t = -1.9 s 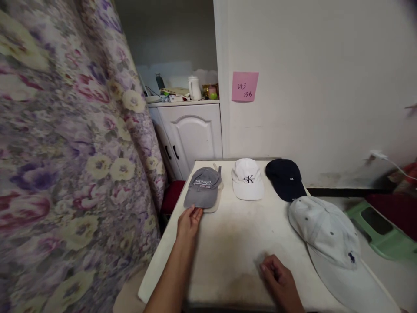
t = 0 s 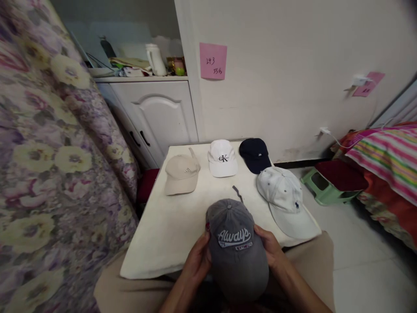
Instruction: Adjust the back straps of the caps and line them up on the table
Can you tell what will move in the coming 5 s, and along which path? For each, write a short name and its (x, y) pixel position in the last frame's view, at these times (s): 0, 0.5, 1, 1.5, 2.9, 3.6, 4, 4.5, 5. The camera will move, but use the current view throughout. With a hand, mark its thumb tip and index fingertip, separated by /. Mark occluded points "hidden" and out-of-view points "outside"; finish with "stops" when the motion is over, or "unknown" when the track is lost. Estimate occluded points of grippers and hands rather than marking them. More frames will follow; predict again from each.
gray Always baseball cap: (235, 245) (231, 240) (229, 242) (224, 241) (228, 243) (220, 223) (224, 221) (219, 233) (223, 243)
left hand: (211, 234)/(214, 227) (205, 221)/(208, 216) (201, 229)/(194, 218) (195, 222)/(196, 217) (196, 223)/(198, 215) (185, 215)/(186, 213) (196, 208)/(196, 206) unknown
right hand: (252, 228)/(243, 225) (251, 218)/(245, 216) (249, 212)/(233, 216) unknown

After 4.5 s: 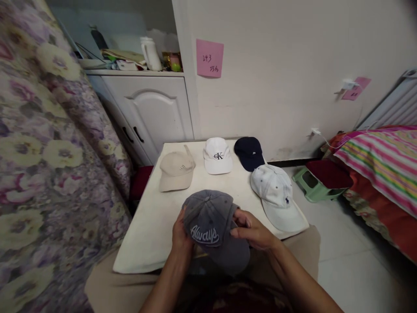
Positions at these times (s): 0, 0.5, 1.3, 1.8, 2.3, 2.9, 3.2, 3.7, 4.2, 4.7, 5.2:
gray Always baseball cap: (212, 226) (216, 236) (218, 241) (221, 243) (222, 242) (212, 222) (212, 215) (220, 221) (226, 248) (237, 268) (226, 220)
right hand: (231, 236)/(219, 217) (239, 223)/(234, 213) (246, 224)/(243, 221) (249, 228)/(241, 220) (255, 224)/(249, 219) (251, 217)/(246, 212) (247, 207)/(235, 202) (248, 204)/(241, 199) unknown

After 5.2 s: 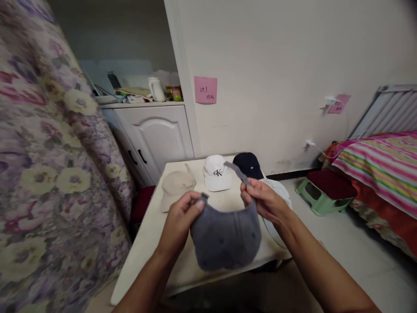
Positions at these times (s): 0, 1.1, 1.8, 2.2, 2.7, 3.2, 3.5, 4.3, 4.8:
gray Always baseball cap: (225, 237) (237, 279) (234, 282) stops
left hand: (204, 201)/(204, 204) (222, 253)/(223, 256) (227, 257)/(225, 266) (229, 258)/(229, 268) (231, 259)/(232, 252) (225, 259)/(225, 249) (223, 259)/(223, 249) (222, 259)/(224, 248) (223, 257)/(227, 248)
right hand: (247, 188)/(243, 190) (244, 243)/(244, 245) (227, 257)/(230, 252) (227, 256)/(234, 254) (227, 248)/(233, 249) (235, 232)/(232, 243) (232, 241)/(232, 249) (227, 249)/(231, 258) (229, 251)/(232, 258)

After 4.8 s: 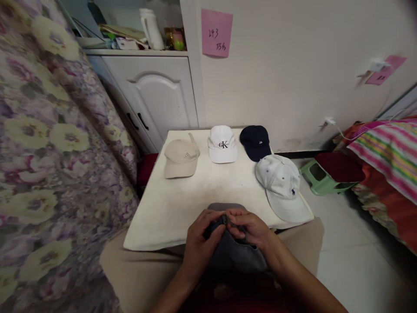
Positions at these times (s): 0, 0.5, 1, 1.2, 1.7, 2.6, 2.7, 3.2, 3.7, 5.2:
left hand: (223, 225)/(228, 216) (224, 225)/(228, 217) (225, 226)/(230, 217) (225, 228)/(228, 217) (228, 227)/(224, 228) (221, 220)/(219, 230) (219, 220)/(217, 230) (225, 225)/(223, 234) (222, 233)/(215, 241) (220, 228)/(213, 234)
right hand: (230, 219)/(232, 225) (228, 219)/(230, 226) (230, 217)/(232, 216) (231, 215)/(233, 217) (231, 217)/(231, 216) (227, 230)/(228, 223) (227, 229)/(228, 222) (226, 230)/(228, 224) (227, 230)/(227, 224) (227, 231)/(219, 224)

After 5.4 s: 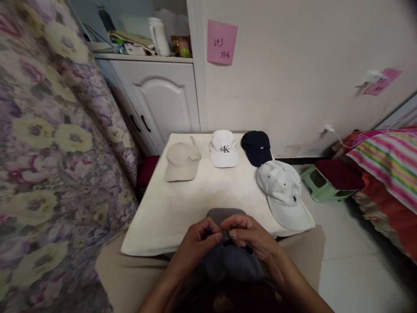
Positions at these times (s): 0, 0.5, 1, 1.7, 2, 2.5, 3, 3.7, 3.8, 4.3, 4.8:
left hand: (223, 234)/(215, 239) (225, 234)/(218, 239) (220, 231)/(212, 232) (218, 227)/(213, 225) (219, 232)/(214, 228) (228, 237)/(222, 234) (211, 218)/(216, 232) (220, 232)/(218, 239) (219, 232)/(218, 237) (216, 231)/(217, 225) (215, 234)/(218, 228)
right hand: (231, 237)/(223, 227) (231, 235)/(226, 227) (237, 218)/(232, 221) (251, 232)/(230, 221) (250, 243)/(228, 226) (234, 241)/(229, 224) (227, 238)/(226, 228) (218, 238)/(224, 233) (219, 234)/(224, 231) (222, 227)/(226, 227) (222, 226)/(224, 226)

